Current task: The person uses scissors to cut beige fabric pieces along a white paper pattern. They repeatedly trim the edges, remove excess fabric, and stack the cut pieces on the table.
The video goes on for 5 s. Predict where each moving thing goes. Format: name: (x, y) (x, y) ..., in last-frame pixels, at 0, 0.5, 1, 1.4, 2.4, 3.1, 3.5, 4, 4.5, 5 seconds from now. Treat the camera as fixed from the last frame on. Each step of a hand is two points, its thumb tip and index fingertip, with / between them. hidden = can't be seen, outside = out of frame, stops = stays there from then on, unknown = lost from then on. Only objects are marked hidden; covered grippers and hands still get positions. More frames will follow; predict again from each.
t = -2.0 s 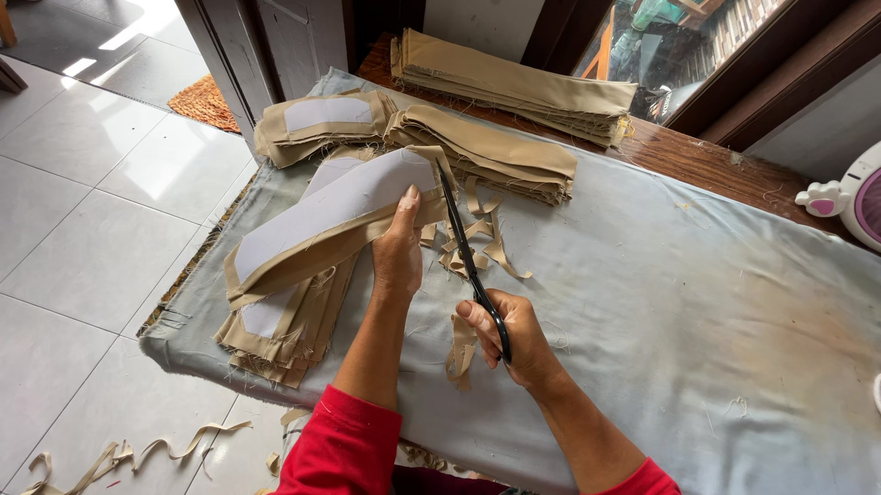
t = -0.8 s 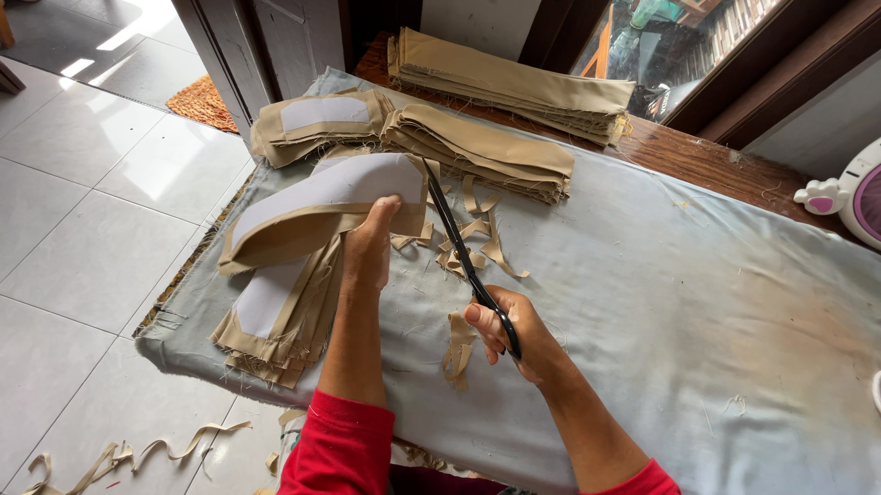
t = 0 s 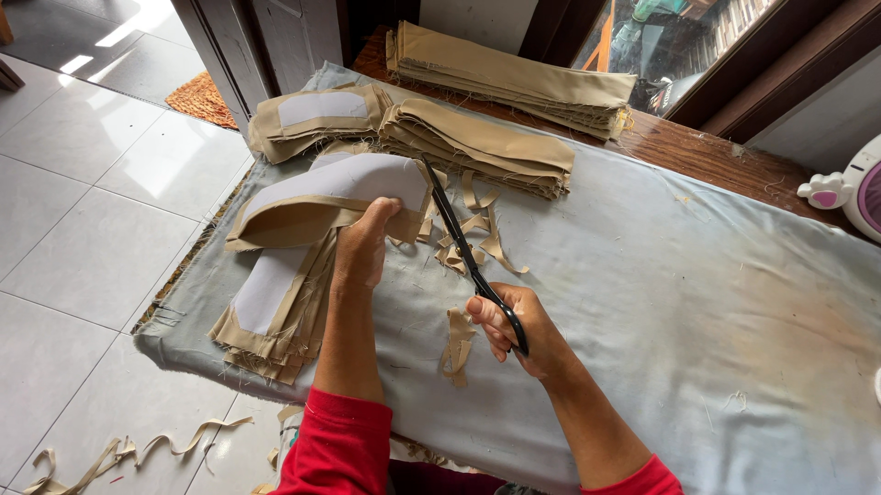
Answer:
black tailor's scissors: (471, 264) (467, 264) (471, 264) (470, 264) (546, 254) (557, 264) stops
beige fabric piece with white pattern: (333, 197) (331, 196) (333, 198) (333, 198) (336, 195) (346, 201) (361, 204) (373, 201) (374, 208) (373, 212)
left hand: (404, 208)/(395, 196) (399, 207)/(387, 195) (409, 210)/(401, 200) (412, 210)/(404, 201) (415, 197)/(407, 194) (430, 212)/(416, 205) (441, 206)/(440, 216) (409, 185)/(405, 159) (407, 197)/(396, 175) (414, 204)/(398, 194)
right hand: (466, 299)/(476, 319) (464, 304)/(477, 325) (467, 301)/(478, 319) (465, 300)/(478, 320) (574, 307)/(574, 285) (490, 250)/(484, 242) (454, 210)/(455, 209) (473, 222)/(477, 227) (478, 227)/(480, 239) (484, 230)/(483, 237)

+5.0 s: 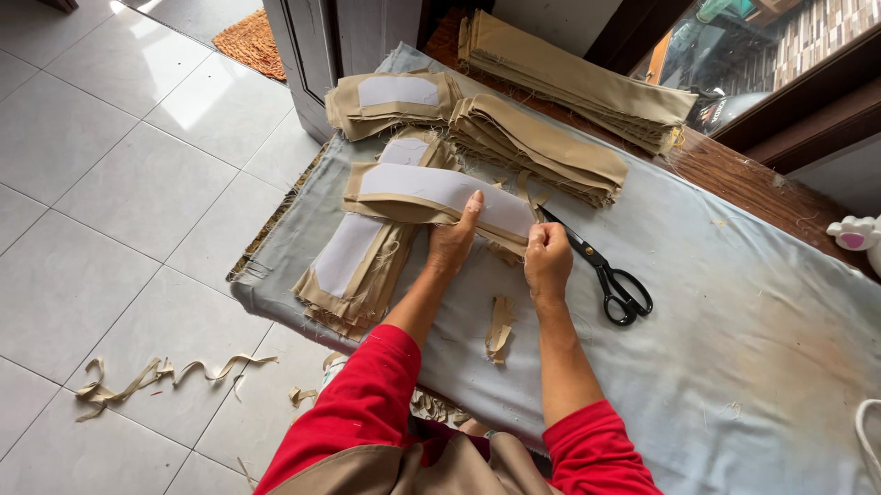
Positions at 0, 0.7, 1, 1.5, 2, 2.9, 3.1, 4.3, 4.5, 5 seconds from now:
beige fabric piece with white pattern: (439, 197) (444, 203) (439, 202) (449, 189) (464, 194) (508, 202) (525, 202) (546, 256) (481, 186) (463, 197)
left hand: (480, 197)/(465, 184) (482, 207)/(471, 198) (474, 198)/(465, 189) (478, 194)/(468, 183) (462, 185)/(461, 172) (448, 171)/(431, 158) (455, 177)/(445, 164) (497, 283)/(500, 285) (447, 194)/(456, 178) (492, 220)/(489, 207)
right hand: (537, 227)/(534, 233) (569, 228)/(549, 242) (535, 239)/(527, 242) (553, 224)/(546, 222) (548, 236)/(548, 236) (592, 232)/(602, 240) (613, 230)/(622, 234) (641, 225)/(641, 213) (612, 225)/(607, 211) (526, 230)/(528, 228)

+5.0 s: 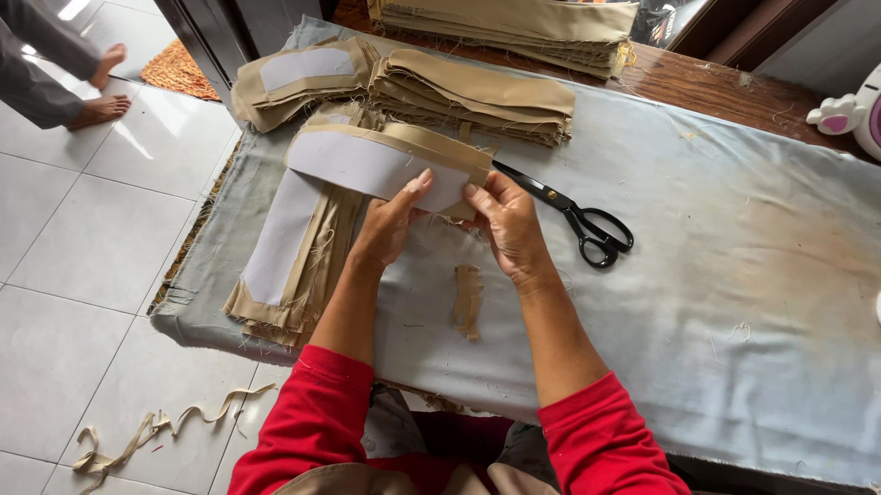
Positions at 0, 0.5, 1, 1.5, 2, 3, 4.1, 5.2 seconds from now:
black tailor's scissors: (563, 203) (556, 200) (562, 202) (571, 242) (548, 132) (509, 158) (458, 189) (429, 209)
beige fabric piece with white pattern: (388, 165) (351, 163) (337, 171) (357, 172) (433, 160) (411, 156) (330, 120) (347, 144)
left hand: (428, 184)/(426, 172) (375, 150)/(405, 153) (377, 152)/(409, 155) (422, 160)/(416, 150) (477, 170)/(471, 148) (391, 133)/(365, 111) (353, 121)/(363, 96) (376, 144)/(408, 119)
right hand: (464, 185)/(467, 183) (564, 222)/(567, 210) (596, 250)/(594, 218) (595, 279)/(592, 281) (532, 174)/(526, 175) (494, 226)/(499, 211) (465, 245)/(461, 233) (430, 254)/(429, 269)

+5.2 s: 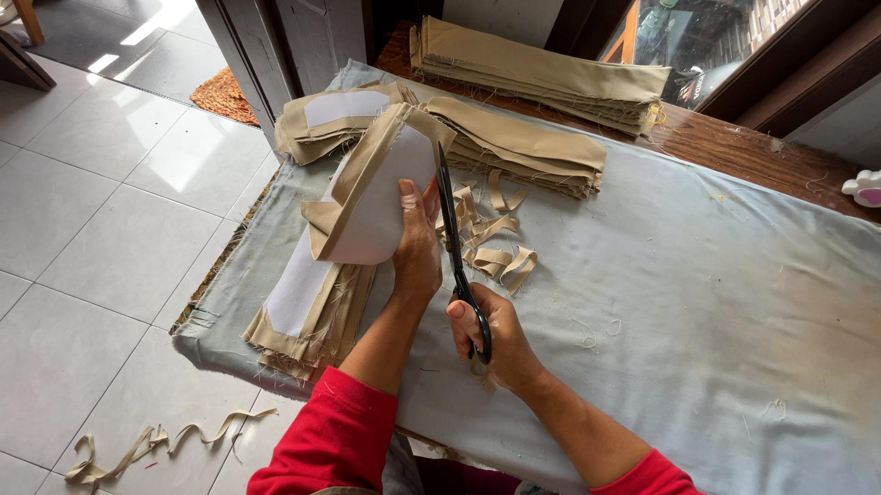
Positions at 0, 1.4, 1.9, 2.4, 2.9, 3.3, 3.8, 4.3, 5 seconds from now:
black tailor's scissors: (456, 258) (459, 257) (466, 259) (476, 259) (487, 259) (496, 258) (496, 253) (501, 253) (506, 253)
beige fabric piece with white pattern: (379, 186) (382, 190) (388, 191) (370, 188) (377, 187) (389, 195) (392, 190) (398, 193) (405, 196)
left hand: (407, 188)/(440, 165) (413, 189)/(446, 166) (425, 192)/(455, 168) (408, 193)/(422, 176) (405, 194)/(425, 188) (424, 211)/(448, 196) (424, 208)/(450, 194) (428, 208)/(451, 207) (438, 208)/(462, 210)
right hand: (452, 300)/(449, 315) (451, 298)/(452, 321) (451, 296)/(455, 320) (470, 304)/(473, 321) (486, 305)/(484, 317) (496, 297)/(489, 311) (496, 295)/(492, 316) (497, 296)/(497, 316) (504, 291)/(500, 312)

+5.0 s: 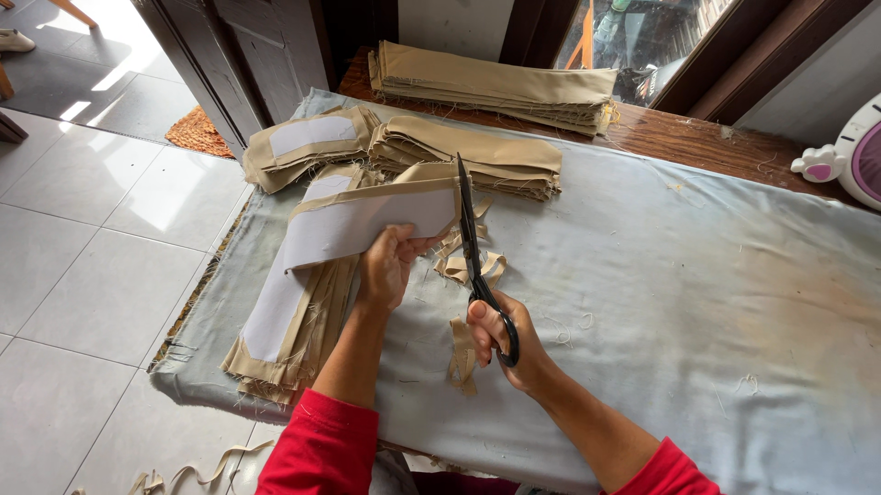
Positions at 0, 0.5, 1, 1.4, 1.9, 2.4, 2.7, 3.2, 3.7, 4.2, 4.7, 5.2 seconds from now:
black tailor's scissors: (472, 263) (473, 265) (477, 264) (476, 264) (476, 266) (476, 267) (476, 267) (474, 268) (506, 260) (657, 279) stops
beige fabric piece with white pattern: (372, 217) (373, 219) (379, 218) (377, 218) (377, 220) (378, 219) (378, 220) (378, 218) (369, 213) (354, 214) (351, 207) (352, 201)
bunch of beige fabric scraps: (471, 252) (471, 252) (471, 252) (471, 252) (471, 252) (471, 252) (471, 252) (471, 252) (471, 252) (471, 252) (466, 264) (492, 486)
left hand: (405, 226)/(428, 225) (408, 225)/(429, 226) (410, 232)/(435, 232) (408, 231)/(430, 234) (411, 229)/(428, 234) (411, 229)/(432, 234) (410, 231)/(431, 235) (410, 231)/(432, 235) (399, 224)/(417, 228) (391, 213)/(402, 200) (392, 212)/(393, 203) (402, 208)/(398, 197)
right hand: (473, 299)/(472, 320) (470, 302)/(472, 327) (476, 298)/(472, 325) (474, 299)/(472, 327) (474, 299)/(473, 328) (472, 300)/(472, 329) (473, 302)/(473, 330) (471, 302)/(474, 332) (496, 294)/(495, 309) (676, 328)/(706, 332) (425, 258)/(441, 215) outside

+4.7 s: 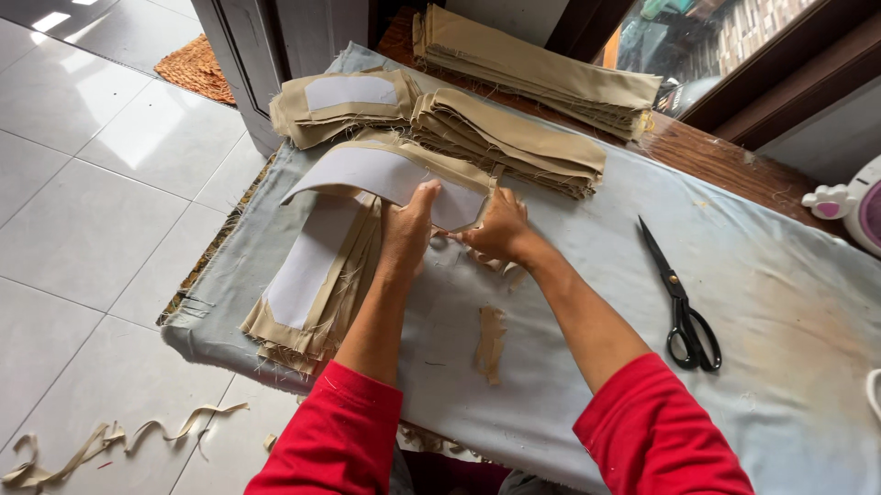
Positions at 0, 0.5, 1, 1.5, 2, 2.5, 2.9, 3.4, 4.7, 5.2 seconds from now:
black tailor's scissors: (676, 290) (676, 290) (676, 290) (676, 290) (676, 290) (676, 290) (679, 292) (681, 301) (514, 275) (510, 272)
beige fabric piece with white pattern: (392, 176) (396, 171) (484, 260) (528, 212) (513, 182) (548, 238) (379, 143) (389, 172) (348, 167) (354, 166)
bunch of beige fabric scraps: (489, 252) (501, 475) hidden hidden hidden hidden hidden hidden hidden hidden
left hand: (435, 188)/(435, 179) (449, 186)/(443, 174) (494, 283)/(495, 256) (453, 216)/(442, 174) (411, 181)/(397, 145) (517, 285)/(517, 273) (400, 169)/(387, 143) (437, 175)/(453, 170) (401, 153)/(404, 142) (412, 157)/(431, 146)
right hand: (453, 240)/(474, 198) outside/(506, 493) (588, 233)/(540, 257) (602, 210)/(603, 211) (592, 213)/(600, 215) (606, 204)/(600, 194) (678, 329)/(684, 308) (686, 361)/(697, 339) (532, 323)/(523, 324) (522, 319)/(524, 326)

